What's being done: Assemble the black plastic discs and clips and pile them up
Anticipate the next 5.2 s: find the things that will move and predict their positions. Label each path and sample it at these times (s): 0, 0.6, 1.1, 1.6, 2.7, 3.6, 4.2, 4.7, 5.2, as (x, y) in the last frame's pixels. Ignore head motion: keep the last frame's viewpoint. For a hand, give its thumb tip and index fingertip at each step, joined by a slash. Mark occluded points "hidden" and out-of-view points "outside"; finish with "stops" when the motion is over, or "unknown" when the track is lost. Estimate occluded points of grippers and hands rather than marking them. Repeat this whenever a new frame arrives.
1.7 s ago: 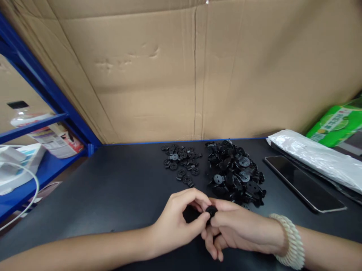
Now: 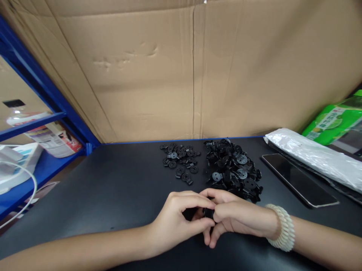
black plastic disc clip: (209, 214) (209, 217) (215, 200) hidden hidden hidden hidden hidden hidden
black plastic disc clip: (187, 179) (187, 179) (187, 179) (187, 179) (189, 180) (212, 215) (212, 226) (212, 225) (215, 214)
left hand: (214, 224)/(218, 211) (206, 216)/(215, 212) (201, 207)/(207, 194) (195, 206)/(208, 198) (189, 185)/(192, 178) (211, 221)/(218, 213) (212, 232)/(221, 232) (211, 228)/(222, 228) (199, 220)/(214, 217)
right hand: (212, 224)/(200, 206) (218, 229)/(200, 212) (225, 208)/(214, 197) (240, 174)/(230, 163) (213, 231)/(203, 222) (217, 230)/(211, 227) (220, 238)/(204, 230) (219, 237)/(204, 228) (220, 229)/(216, 228)

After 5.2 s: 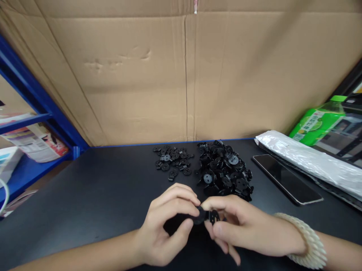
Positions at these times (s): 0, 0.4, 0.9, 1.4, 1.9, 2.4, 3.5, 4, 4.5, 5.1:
black plastic disc clip: (173, 175) (173, 175) (171, 180) (199, 215) (204, 227) (205, 227) hidden hidden hidden hidden
black plastic disc clip: hidden hidden hidden (186, 173) (186, 173) (186, 173) (186, 173) (186, 173) (191, 190) (199, 218)
left hand: (189, 222)/(204, 218) (186, 206)/(197, 201) (177, 181)/(174, 182) (198, 221)/(207, 209) (204, 234)/(215, 227) (202, 233)/(212, 228) (184, 193)/(192, 196) (191, 200)/(196, 189) (189, 209)/(203, 204) (200, 227)/(209, 213)
right hand: (210, 230)/(207, 230) (229, 183)/(221, 167) (211, 234)/(201, 238) (204, 226)/(196, 216) (211, 243)/(194, 231) (210, 242)/(193, 225) (241, 173)/(227, 151) (222, 238)/(204, 234) (212, 220)/(207, 227) (204, 229)/(197, 214)

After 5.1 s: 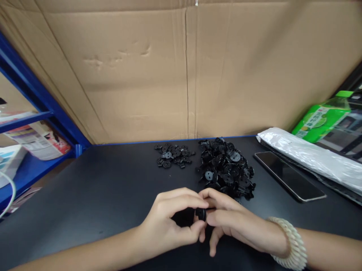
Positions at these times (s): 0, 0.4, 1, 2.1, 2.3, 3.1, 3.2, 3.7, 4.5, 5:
black plastic disc clip: (201, 214) (206, 219) (205, 218) hidden hidden hidden hidden hidden hidden hidden
black plastic disc clip: hidden hidden hidden hidden hidden hidden hidden (169, 168) (178, 180) (201, 214)
left hand: (202, 222)/(211, 209) (205, 224)/(215, 214) (203, 218)/(211, 218) (187, 191)/(191, 192) (186, 190)/(191, 189) (165, 168)/(164, 159) (166, 169)/(165, 159) (165, 173)/(167, 165) (177, 188)/(175, 185) (198, 229)/(199, 220)
right hand: (206, 224)/(199, 210) (214, 235)/(193, 214) (209, 229)/(193, 212) (239, 179)/(222, 157) (239, 178)/(219, 162) (215, 238)/(198, 256) (215, 239)/(197, 259) (200, 248)/(193, 262) (200, 234)/(190, 223) (201, 219)/(202, 235)

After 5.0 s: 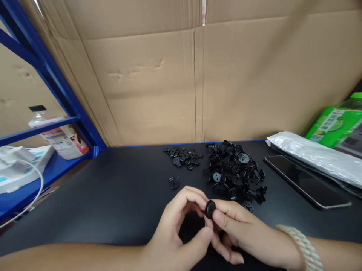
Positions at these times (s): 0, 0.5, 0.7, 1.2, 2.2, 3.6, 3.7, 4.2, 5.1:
black plastic disc clip: (210, 209) (212, 218) (213, 218) (215, 223) (218, 223) hidden hidden hidden hidden
black plastic disc clip: (174, 182) (174, 182) (174, 182) (174, 182) (174, 182) (174, 182) (174, 181) (173, 178) (208, 210)
left hand: (206, 225)/(208, 214) (209, 225)/(216, 219) (209, 223)/(218, 220) (215, 231)/(223, 227) (214, 232)/(224, 226) (183, 174)/(186, 171) (180, 172)/(180, 167) (182, 185)/(180, 178) (211, 223)/(211, 199)
right hand: (210, 213)/(210, 232) (213, 231)/(205, 220) (217, 233)/(204, 220) (222, 235)/(206, 220) (229, 236)/(208, 220) (253, 160)/(240, 149) (258, 153)/(246, 145) (266, 146)/(261, 144) (209, 208)/(210, 215)

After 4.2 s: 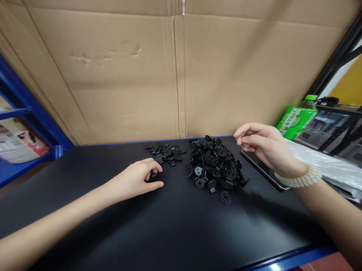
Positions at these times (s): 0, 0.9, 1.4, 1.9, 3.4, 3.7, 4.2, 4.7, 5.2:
black plastic disc clip: (152, 177) (186, 204) (187, 215) hidden hidden hidden hidden hidden hidden
black plastic disc clip: hidden hidden hidden hidden hidden hidden (156, 173) (177, 200) (186, 201)
left hand: (163, 183)/(162, 176) (188, 217)/(189, 194) (194, 222)/(195, 213) (194, 223)/(198, 218) (176, 198)/(185, 190) (167, 176)/(167, 160) (162, 172)/(164, 174) (184, 200)/(179, 200) (188, 212)/(189, 198)
right hand: (241, 140)/(237, 138) (187, 202)/(189, 210) (186, 219)/(184, 222) (182, 217)/(181, 224) (229, 151)/(222, 151) (207, 195)/(211, 224) (191, 219)/(195, 251) (183, 216)/(183, 213) (187, 202)/(191, 211)

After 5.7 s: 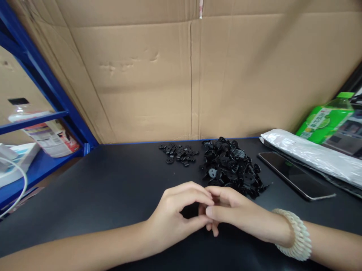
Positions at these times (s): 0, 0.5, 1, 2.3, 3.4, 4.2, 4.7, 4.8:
black plastic disc clip: (207, 207) (210, 213) (210, 215) hidden hidden hidden hidden hidden
black plastic disc clip: hidden hidden hidden hidden hidden (189, 182) (199, 195) (201, 200)
left hand: (214, 218)/(217, 209) (217, 225)/(219, 211) (212, 224)/(217, 217) (197, 196)/(200, 202) (194, 194)/(198, 189) (193, 188)/(197, 176) (203, 199)/(210, 189) (206, 204)/(212, 194)
right hand: (202, 213)/(203, 213) (214, 221)/(201, 208) (222, 226)/(206, 207) (248, 158)/(239, 143) (268, 141)/(270, 135) (215, 233)/(203, 238) (207, 206)/(200, 192) (207, 203)/(199, 190)

